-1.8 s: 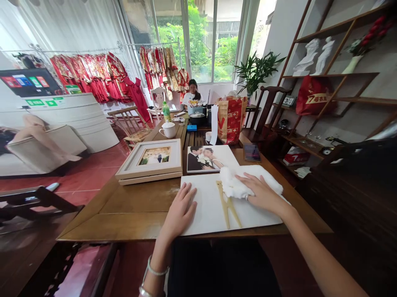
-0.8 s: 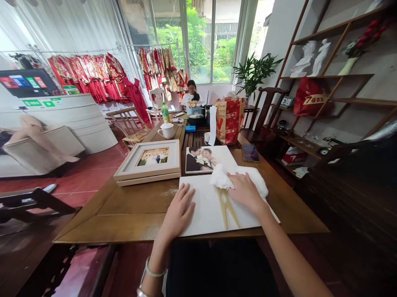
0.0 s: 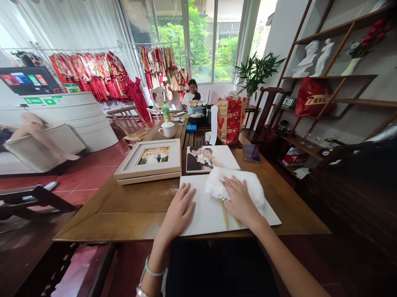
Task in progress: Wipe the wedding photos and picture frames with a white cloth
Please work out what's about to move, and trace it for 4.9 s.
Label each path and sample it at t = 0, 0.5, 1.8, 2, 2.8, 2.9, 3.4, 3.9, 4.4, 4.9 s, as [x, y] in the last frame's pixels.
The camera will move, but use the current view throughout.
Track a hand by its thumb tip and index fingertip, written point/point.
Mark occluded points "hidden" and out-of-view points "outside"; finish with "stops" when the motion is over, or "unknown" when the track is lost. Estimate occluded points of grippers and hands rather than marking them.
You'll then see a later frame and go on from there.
white cloth: [234, 186] [228, 216] [222, 191] [217, 182] [221, 192] [216, 186] [227, 229] [213, 187] [227, 229] [228, 181]
left hand: [193, 202]/[196, 190] [191, 203]/[197, 190] [193, 202]/[196, 190] [193, 202]/[196, 191] [191, 203]/[196, 190] [192, 204]/[196, 189] [185, 202]/[191, 185] [186, 200]/[189, 183] [192, 199]/[196, 188] [193, 203]/[197, 191]
right hand: [226, 198]/[218, 181] [238, 245]/[207, 217] [230, 210]/[208, 190] [216, 195]/[202, 179] [222, 211]/[203, 191] [213, 202]/[201, 183] [239, 264]/[200, 226] [209, 204]/[196, 185] [238, 264]/[200, 228] [231, 199]/[214, 180]

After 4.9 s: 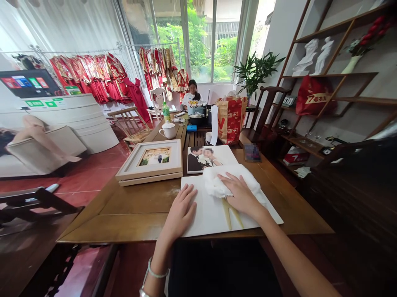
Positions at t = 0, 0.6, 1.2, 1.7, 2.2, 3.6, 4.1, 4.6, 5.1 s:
white cloth: [231, 181] [243, 217] [247, 190] [259, 202] [248, 194] [249, 187] [247, 188] [254, 192] [254, 192]
dark wedding photo plaque with white back and gold stand: [228, 204] [228, 204] [228, 204] [228, 204] [228, 204] [225, 204] [224, 207] [181, 228] [166, 231]
left hand: [195, 203]/[199, 191] [195, 203]/[200, 191] [195, 203]/[200, 191] [195, 203]/[199, 191] [195, 203]/[199, 192] [188, 194]/[181, 182] [191, 199]/[189, 194] [144, 211]/[137, 207] [111, 203]/[120, 205]
right hand: [234, 199]/[216, 181] [257, 247]/[221, 214] [246, 206]/[229, 185] [260, 220]/[238, 194] [245, 205]/[230, 186] [266, 208]/[249, 191] [262, 206]/[249, 191] [249, 232]/[238, 200] [214, 231]/[204, 213]

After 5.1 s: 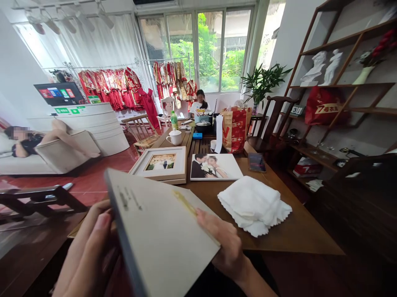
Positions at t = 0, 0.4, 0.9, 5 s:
dark wedding photo plaque with white back and gold stand: [164, 231] [282, 169] [292, 216] [220, 177]
left hand: [120, 203]/[127, 206] [191, 172]/[191, 172] [216, 171]/[203, 163] [208, 164]/[201, 160]
right hand: [212, 239]/[202, 219] [273, 195]/[288, 187] [289, 229]/[300, 219] [237, 162]/[238, 160]

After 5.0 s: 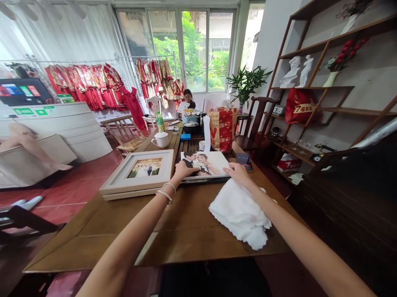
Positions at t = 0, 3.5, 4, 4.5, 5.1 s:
white cloth: [241, 210] [272, 230] [268, 219] [294, 191] [239, 201]
wooden frame with photo of couple under golden arch: [144, 168] [212, 227] [213, 218] [215, 217] [216, 217]
left hand: [196, 167]/[189, 163] [181, 235]/[178, 242] [182, 223]/[174, 205] [185, 225]/[186, 201] [184, 224]/[187, 202]
right hand: [225, 164]/[226, 162] [278, 220]/[267, 219] [274, 210]/[266, 204] [286, 203]/[291, 189] [248, 221]/[226, 204]

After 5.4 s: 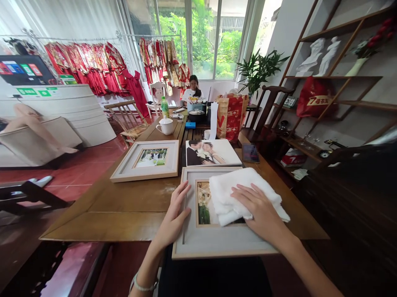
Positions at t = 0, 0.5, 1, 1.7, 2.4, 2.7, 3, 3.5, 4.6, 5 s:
white cloth: [245, 195] [235, 193] [244, 235] [243, 238] [252, 193] [265, 234] [243, 179] [255, 255] [235, 182] [210, 181]
right hand: [253, 218]/[230, 200] [248, 208]/[226, 191] [258, 249]/[230, 224] [268, 262]/[223, 232] [257, 212]/[233, 196] [277, 252]/[243, 227] [246, 195]/[230, 175] [275, 278]/[234, 253] [249, 199]/[223, 186] [220, 196]/[198, 185]

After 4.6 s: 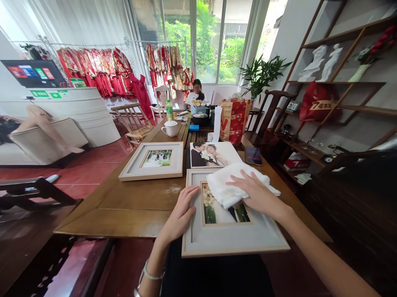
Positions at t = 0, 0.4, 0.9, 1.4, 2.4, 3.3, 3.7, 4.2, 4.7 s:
white cloth: [238, 183] [213, 181] [226, 216] [247, 235] [256, 219] [255, 208] [243, 182] [262, 224] [246, 188]
right hand: [251, 199]/[226, 186] [223, 196]/[202, 186] [228, 238]/[207, 215] [251, 261]/[223, 231] [270, 243]/[233, 214] [269, 223]/[241, 205] [248, 197]/[228, 178] [282, 239]/[254, 214] [256, 208]/[230, 188]

